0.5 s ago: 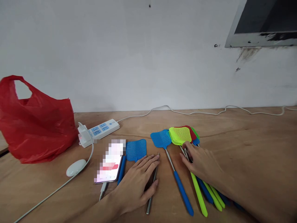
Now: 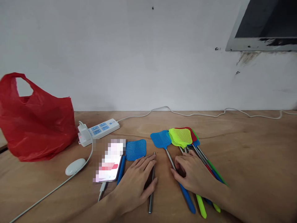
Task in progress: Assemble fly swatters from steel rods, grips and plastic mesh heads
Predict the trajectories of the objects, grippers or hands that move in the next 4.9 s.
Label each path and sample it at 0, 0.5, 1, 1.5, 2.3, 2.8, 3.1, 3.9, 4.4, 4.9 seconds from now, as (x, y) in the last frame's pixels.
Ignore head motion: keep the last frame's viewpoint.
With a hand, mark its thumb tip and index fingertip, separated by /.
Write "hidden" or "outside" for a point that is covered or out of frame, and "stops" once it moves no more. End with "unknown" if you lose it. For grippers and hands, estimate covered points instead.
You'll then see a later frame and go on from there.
steel rod: (174, 167) (185, 147) (183, 152) (178, 156) (174, 160) (165, 164) (164, 164) (166, 169) (166, 169) (173, 165)
blue plastic grip: (186, 193) (198, 180) (171, 167) (164, 175) (159, 176) (153, 175) (153, 175) (152, 177) (152, 180) (145, 181)
blue mesh swatter head: (161, 139) (172, 109) (204, 128) (199, 129) (202, 130) (193, 138) (199, 145) (208, 148) (205, 146) (214, 144)
left hand: (155, 179)/(159, 165) (155, 179)/(159, 165) (155, 177)/(159, 168) (153, 183)/(163, 178) (157, 180)/(158, 179) (165, 170)/(162, 174) (162, 168)/(160, 169) (159, 174)/(157, 178) (159, 176)/(157, 181) (156, 178)/(154, 181)
right hand: (173, 168)/(179, 172) (185, 149)/(185, 153) (187, 145)/(183, 150) (181, 152)/(176, 151) (188, 145)/(184, 148) (178, 150)/(174, 154) (181, 152)/(178, 153) (186, 153)/(183, 155) (182, 154)/(179, 159) (197, 146)/(187, 155)

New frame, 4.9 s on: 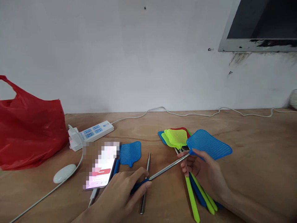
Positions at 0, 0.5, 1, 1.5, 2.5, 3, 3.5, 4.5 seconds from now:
steel rod: (166, 168) (165, 164) (167, 167) (163, 170) (179, 173) (176, 180) (187, 182) (197, 178)
blue plastic grip: (136, 186) (135, 180) (141, 182) (146, 182) (138, 175) (134, 175) (124, 168) hidden
blue mesh swatter head: (208, 145) (206, 143) (208, 147) (203, 149) (206, 138) (196, 136) (179, 131) (160, 138)
left hand: (149, 182)/(147, 185) (143, 179)/(140, 189) (148, 181)/(144, 190) (152, 181)/(151, 187) (146, 172)/(141, 188) (134, 173)/(137, 159) (128, 176)/(133, 167) (131, 166)/(136, 156)
right hand: (190, 148)/(181, 158) (191, 143)/(186, 150) (191, 149)/(183, 155) (181, 155)/(172, 161) (190, 148)/(187, 156) (181, 151)/(180, 162) (177, 145)/(180, 161) (175, 154)/(182, 168)

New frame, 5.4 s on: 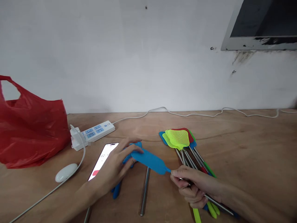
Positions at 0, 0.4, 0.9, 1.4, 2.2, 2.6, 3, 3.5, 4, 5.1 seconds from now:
steel rod: (146, 184) (146, 184) (146, 184) (147, 184) (149, 184) (149, 184) (149, 184) (149, 183) (152, 185) (156, 183)
steel rod: (201, 193) (205, 188) (203, 185) (201, 184) (201, 181) (200, 180) (200, 180) (200, 180) (203, 177) (176, 172)
blue mesh swatter head: (148, 160) (142, 150) (139, 150) (143, 152) (145, 153) (142, 154) stops
left hand: (134, 155)/(142, 154) (134, 142)/(133, 150) (137, 141)/(136, 134) (139, 168)/(143, 156) (144, 172)/(150, 170) (143, 173)/(141, 177) (137, 166)/(133, 170) (144, 180)/(157, 172) (147, 184)/(162, 173) (152, 185)/(161, 166)
right hand: (170, 173)/(186, 186) (174, 172)/(191, 183) (172, 163)/(186, 178) (175, 162)/(185, 173) (176, 158)/(186, 169) (174, 155)/(185, 168) (175, 156)/(185, 168) (175, 155)/(183, 168) (180, 146)/(177, 154) (172, 160)/(173, 143)

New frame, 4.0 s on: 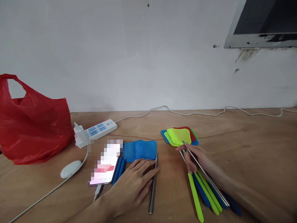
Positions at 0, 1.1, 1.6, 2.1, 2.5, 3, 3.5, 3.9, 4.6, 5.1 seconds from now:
steel rod: (154, 182) (158, 180) stops
steel rod: (205, 174) (178, 169) (170, 176) (162, 179) stops
steel rod: (185, 162) (185, 162) (185, 162) (185, 162) (188, 164) (192, 164) (175, 165) (169, 172) (164, 181) (163, 177)
lime green plastic grip: (195, 198) (195, 198) (195, 198) (195, 198) (197, 199) (205, 201) (164, 187) (155, 193) hidden hidden
lime green mesh swatter head: (180, 136) (180, 136) (180, 136) (180, 136) (180, 136) (181, 125) (194, 127) (193, 132) (203, 151) (198, 147)
left hand: (149, 181)/(164, 171) (154, 182)/(163, 163) (155, 184)/(161, 164) (154, 183)/(164, 171) (154, 183)/(165, 171) (153, 182)/(162, 170) (156, 180)/(163, 179) (165, 189)/(165, 185) (165, 187)/(153, 205) (163, 184)/(151, 200)
right hand: (183, 144)/(179, 152) (174, 157)/(176, 141) (175, 158)/(174, 160) (183, 153)/(185, 151) (186, 156)/(182, 153) (184, 148)/(186, 141) (184, 145)/(180, 147) (181, 154)/(175, 152) (177, 166)/(175, 167) (177, 162)/(174, 163)

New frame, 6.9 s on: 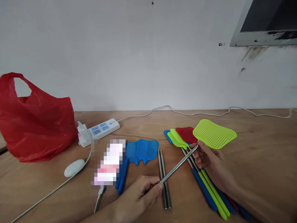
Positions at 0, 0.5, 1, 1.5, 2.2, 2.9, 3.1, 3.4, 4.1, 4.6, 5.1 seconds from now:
steel rod: (177, 167) (177, 169) (172, 174) (173, 174) (204, 154) (193, 177) (194, 179) (210, 180) (211, 186) (217, 202) (218, 202)
lime green plastic grip: hidden hidden hidden hidden hidden (129, 176) (130, 175) (133, 182) stops
lime green mesh swatter head: (214, 134) (215, 137) (207, 144) (206, 145) (228, 125) (200, 128) (198, 128) (183, 129) (173, 136) (158, 160) (155, 164)
left hand: (167, 184)/(155, 203) (168, 186)/(155, 202) (167, 187)/(155, 203) (165, 188)/(156, 204) (166, 184)/(156, 203) (135, 157)/(134, 155) (135, 157)/(131, 157) (142, 160)/(139, 162) (143, 160)/(142, 162) (140, 163)/(152, 152) (140, 158)/(145, 161)
right hand: (197, 142)/(190, 147) (199, 142)/(191, 147) (193, 148)/(184, 156) (191, 149)/(182, 159) (209, 135)/(207, 143) (191, 144)/(193, 157) (191, 146)/(192, 160) (190, 146)/(195, 162) (187, 154)/(195, 169) (182, 174)/(198, 193) (177, 175)/(196, 194)

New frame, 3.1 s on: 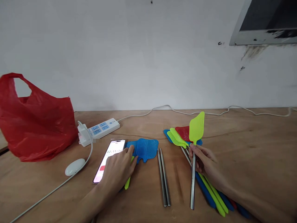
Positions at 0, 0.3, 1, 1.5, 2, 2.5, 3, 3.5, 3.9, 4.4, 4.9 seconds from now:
steel rod: (193, 177) (208, 178) (209, 183) (215, 198) (216, 199) (211, 183) (209, 185) (208, 186) (209, 183) (212, 184) (203, 181)
lime green plastic grip: (129, 173) (133, 180) stops
lime green mesh swatter head: (197, 127) (182, 128) (172, 135) (157, 158) (154, 163) (150, 164) (159, 156) (152, 146) (145, 148) stops
left hand: (134, 156)/(131, 156) (141, 159)/(139, 160) (143, 159)/(142, 161) (140, 161)/(152, 150) (140, 157)/(145, 160) (145, 154)/(140, 165) (148, 155)/(146, 145) (147, 157)/(149, 152) (142, 151)/(141, 155) (144, 158)/(143, 155) (145, 163)/(148, 154)
right hand: (190, 144)/(191, 158) (189, 144)/(193, 160) (186, 153)/(193, 167) (181, 172)/(196, 190) (176, 173)/(195, 191) (184, 156)/(182, 163) (182, 161)/(170, 159) (184, 157)/(175, 153) (189, 148)/(181, 156) (189, 146)/(185, 160) (191, 146)/(183, 157)

